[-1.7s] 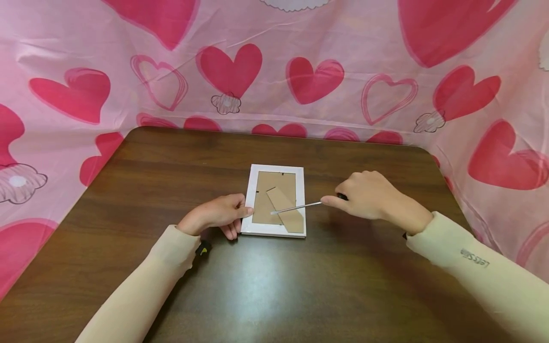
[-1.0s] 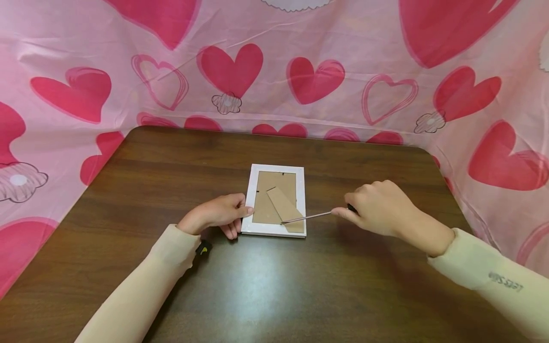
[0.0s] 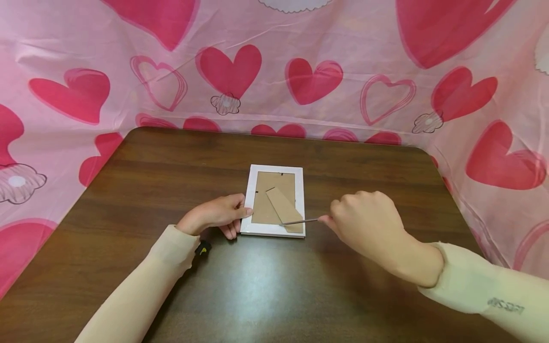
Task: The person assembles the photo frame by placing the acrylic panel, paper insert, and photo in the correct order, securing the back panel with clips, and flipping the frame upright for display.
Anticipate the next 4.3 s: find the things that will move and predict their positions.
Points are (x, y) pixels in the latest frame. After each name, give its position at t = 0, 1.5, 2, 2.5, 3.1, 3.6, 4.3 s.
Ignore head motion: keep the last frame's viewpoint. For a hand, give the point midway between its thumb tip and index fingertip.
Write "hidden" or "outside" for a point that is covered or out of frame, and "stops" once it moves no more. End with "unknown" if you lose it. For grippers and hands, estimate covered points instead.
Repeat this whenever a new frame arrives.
screwdriver with black and yellow handle: (319, 219) (306, 212) (307, 210) (312, 208) (318, 214) (323, 218) (324, 222)
right hand: (338, 222) (330, 204) (324, 203) (325, 204) (333, 216) (338, 222) (339, 229)

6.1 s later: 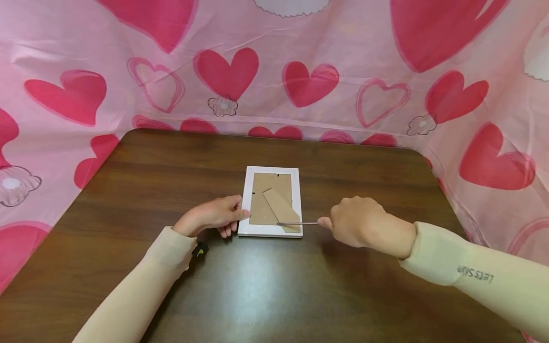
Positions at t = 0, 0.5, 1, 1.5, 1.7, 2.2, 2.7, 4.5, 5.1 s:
screwdriver with black and yellow handle: (318, 223) (317, 224) (314, 224) (312, 222) (312, 222) (317, 220) (336, 193) (333, 200) (332, 200)
right hand: (331, 227) (331, 229) (326, 229) (322, 224) (323, 225) (330, 226) (345, 199) (346, 206) (346, 204)

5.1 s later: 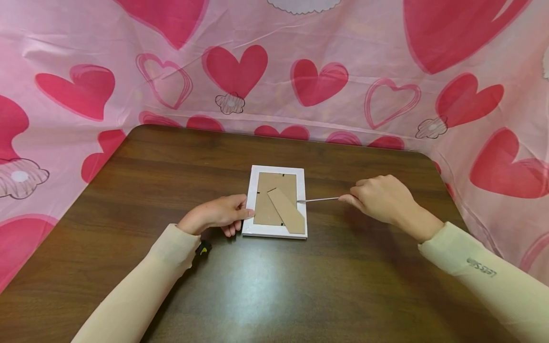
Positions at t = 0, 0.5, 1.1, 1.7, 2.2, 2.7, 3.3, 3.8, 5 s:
screwdriver with black and yellow handle: (341, 197) (339, 196) (337, 193) (337, 194) (337, 193) (337, 193) (333, 191) (329, 190) (325, 189)
right hand: (355, 202) (355, 200) (353, 196) (352, 195) (353, 195) (353, 195) (350, 193) (346, 190) (340, 189)

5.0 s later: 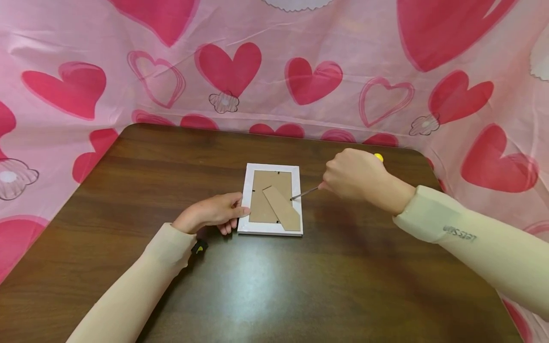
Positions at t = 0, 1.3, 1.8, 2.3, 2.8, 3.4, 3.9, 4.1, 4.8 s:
screwdriver with black and yellow handle: (320, 187) (297, 190) (304, 187) (330, 173) (346, 170) (351, 175) (356, 180) (358, 185) (360, 189)
right hand: (334, 187) (299, 169) (315, 173) (342, 178) (353, 179) (357, 180) (360, 186) (361, 188) (363, 192)

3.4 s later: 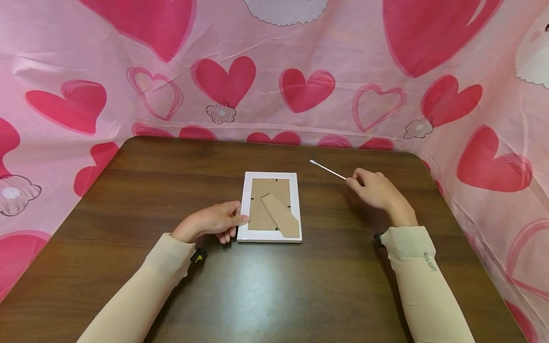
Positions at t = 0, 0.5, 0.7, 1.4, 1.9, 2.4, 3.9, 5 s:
white photo frame with cardboard back: (270, 205) (270, 205) (270, 205) (270, 205) (270, 205) (271, 206) (270, 198) (258, 191)
screwdriver with black and yellow handle: (347, 179) (351, 185) (354, 189) (356, 193) (357, 193) (357, 194) (363, 194) (363, 194)
left hand: (243, 223) (242, 223) (243, 223) (242, 224) (242, 224) (241, 226) (241, 212) (234, 193)
right hand: (353, 184) (357, 190) (357, 192) (360, 196) (361, 196) (359, 190) (320, 173) (319, 175)

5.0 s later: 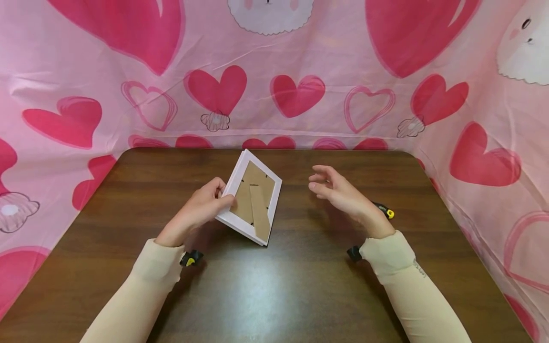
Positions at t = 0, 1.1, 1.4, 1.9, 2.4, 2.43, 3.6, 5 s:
white photo frame with cardboard back: (252, 196) (256, 190) (260, 190) (270, 193) (277, 195) (278, 195) (281, 203) (284, 206)
left hand: (229, 199) (244, 190) (253, 192) (274, 197) (289, 201) (290, 202) (309, 218) (264, 216)
right hand: (312, 177) (312, 177) (311, 177) (311, 176) (306, 167) (305, 166) (308, 178) (309, 181)

